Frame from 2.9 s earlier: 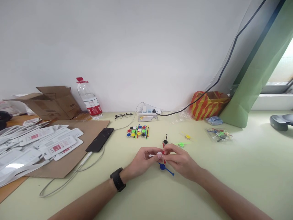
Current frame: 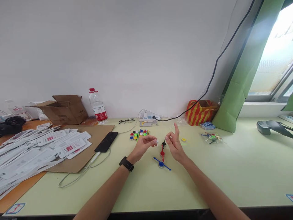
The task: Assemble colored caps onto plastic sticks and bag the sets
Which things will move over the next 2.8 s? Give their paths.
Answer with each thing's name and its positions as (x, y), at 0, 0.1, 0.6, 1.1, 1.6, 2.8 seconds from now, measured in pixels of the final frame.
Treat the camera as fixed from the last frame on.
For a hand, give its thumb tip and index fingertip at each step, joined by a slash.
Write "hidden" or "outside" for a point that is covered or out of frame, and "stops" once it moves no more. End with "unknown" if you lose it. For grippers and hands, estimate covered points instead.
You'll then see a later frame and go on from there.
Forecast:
white arrow spinner: (156, 142) (156, 142) (155, 142) (154, 138) (152, 136) (150, 142)
blue arrow spinner: (161, 164) (161, 164) (161, 164) (161, 164) (161, 164) (170, 158)
green arrow spinner: hidden hidden hidden hidden (160, 149) (169, 154)
yellow arrow spinner: (184, 140) (184, 140) (184, 140) hidden hidden (165, 151)
left hand: (157, 141)/(158, 140) (157, 141)/(158, 140) (157, 140)/(157, 139) (153, 136)/(153, 136) (151, 135)/(152, 135) (157, 141)/(155, 142)
right hand: (167, 137)/(169, 126) (165, 138)/(161, 140) (163, 140)/(166, 146) (172, 138)/(173, 135) (159, 165)/(156, 146) (166, 163)/(163, 146)

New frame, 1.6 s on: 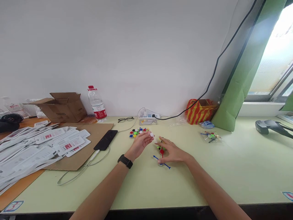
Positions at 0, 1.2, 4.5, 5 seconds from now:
white arrow spinner: (152, 135) (149, 141) hidden hidden
blue arrow spinner: (161, 162) (170, 156) stops
green arrow spinner: (160, 148) (169, 152) (166, 152) (166, 152)
left hand: (150, 134)/(152, 133) (156, 140)/(155, 140) (167, 157)/(169, 151) (168, 157)/(169, 151)
right hand: (158, 164)/(155, 145) (165, 162)/(163, 144) unknown

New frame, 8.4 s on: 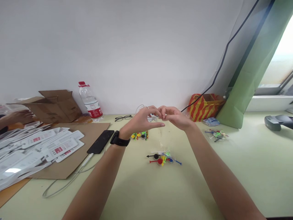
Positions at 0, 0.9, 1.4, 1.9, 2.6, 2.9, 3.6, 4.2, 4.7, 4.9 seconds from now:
clear plastic bag: (162, 134) (160, 121) (157, 118) (158, 119) (157, 129) (157, 131) (158, 131) (164, 133) (155, 147) (152, 144)
left hand: (165, 126)/(164, 121) (161, 119)/(158, 121) (156, 117)/(154, 118) (154, 124)/(159, 117) (154, 125)/(167, 140) (157, 130)/(167, 141) (168, 142)/(176, 143) (156, 125)/(158, 128) (156, 130)/(158, 129) (157, 126)/(159, 125)
right hand: (163, 120)/(166, 119) (166, 105)/(157, 110) (167, 125)/(153, 119) (165, 126)/(151, 123) (161, 136)/(145, 131) (159, 136)/(145, 132) unknown

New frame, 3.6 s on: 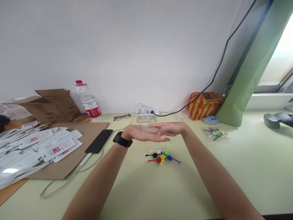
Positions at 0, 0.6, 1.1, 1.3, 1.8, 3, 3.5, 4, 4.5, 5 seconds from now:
white arrow spinner: (158, 152) (158, 152) (158, 152) (158, 152) (158, 152) (157, 146) (168, 112) (153, 122) (142, 131) (141, 132)
clear plastic bag: (156, 130) (162, 133) (153, 146) (149, 143) (145, 129) (137, 127) (138, 127) (142, 127) (142, 129) (142, 130)
left hand: (166, 142)/(174, 142) (154, 124)/(156, 127) (154, 129)/(155, 129) (154, 126)/(156, 124) (155, 130)/(167, 123) (144, 133)/(150, 125) (144, 129)/(150, 126) (148, 128)/(154, 127) stops

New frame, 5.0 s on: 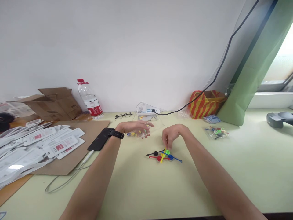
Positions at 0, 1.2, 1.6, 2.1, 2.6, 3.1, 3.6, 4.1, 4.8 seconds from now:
green arrow spinner: (167, 152) (172, 126) (165, 108) (153, 125) (143, 131) (142, 130) (137, 138) (143, 139) (145, 136)
yellow arrow spinner: (163, 156) (163, 156) (163, 156) (163, 156) (163, 156) (165, 123) (165, 118) (159, 124) (148, 131)
clear plastic bag: (144, 128) (143, 127) (144, 127) (147, 127) (144, 127) (144, 127) (140, 135) (146, 133) (148, 131)
left hand: (151, 129)/(155, 127) (148, 123)/(154, 122) (150, 121)/(158, 123) (149, 120)/(158, 122) (150, 121)/(157, 123) (148, 119)/(156, 121) (149, 132)/(150, 137) (150, 126)/(157, 131) (151, 125)/(158, 128)
right hand: (171, 154)/(169, 149) (172, 129)/(173, 126) (170, 105)/(169, 108) (163, 112)/(162, 114) (163, 130)/(162, 130) (164, 123)/(166, 123) (169, 116)/(169, 116) (163, 121)/(161, 121) (157, 116)/(155, 120)

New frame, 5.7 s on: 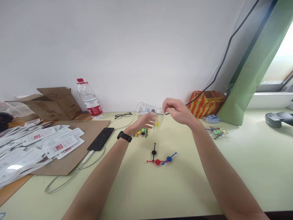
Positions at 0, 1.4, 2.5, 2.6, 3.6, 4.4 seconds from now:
black arrow spinner: (154, 153) (154, 153) (162, 110) (163, 110) (153, 122) hidden
red arrow spinner: (157, 162) (157, 162) (157, 162) (157, 162) (157, 163) (146, 122)
yellow arrow spinner: (157, 124) (149, 120) (154, 129) (154, 129) (150, 123) hidden
clear plastic bag: (156, 122) (147, 117) (152, 124) (152, 124) (149, 117) hidden
left hand: (150, 113)/(158, 117) (158, 124)/(156, 121) (160, 138)/(159, 134) (160, 138)/(159, 134) (157, 130)/(157, 127) unknown
right hand: (168, 111)/(166, 114) (168, 140)/(161, 141) (167, 103)/(167, 103) (167, 104)/(166, 104) (158, 162)/(156, 157) (152, 118)/(150, 119)

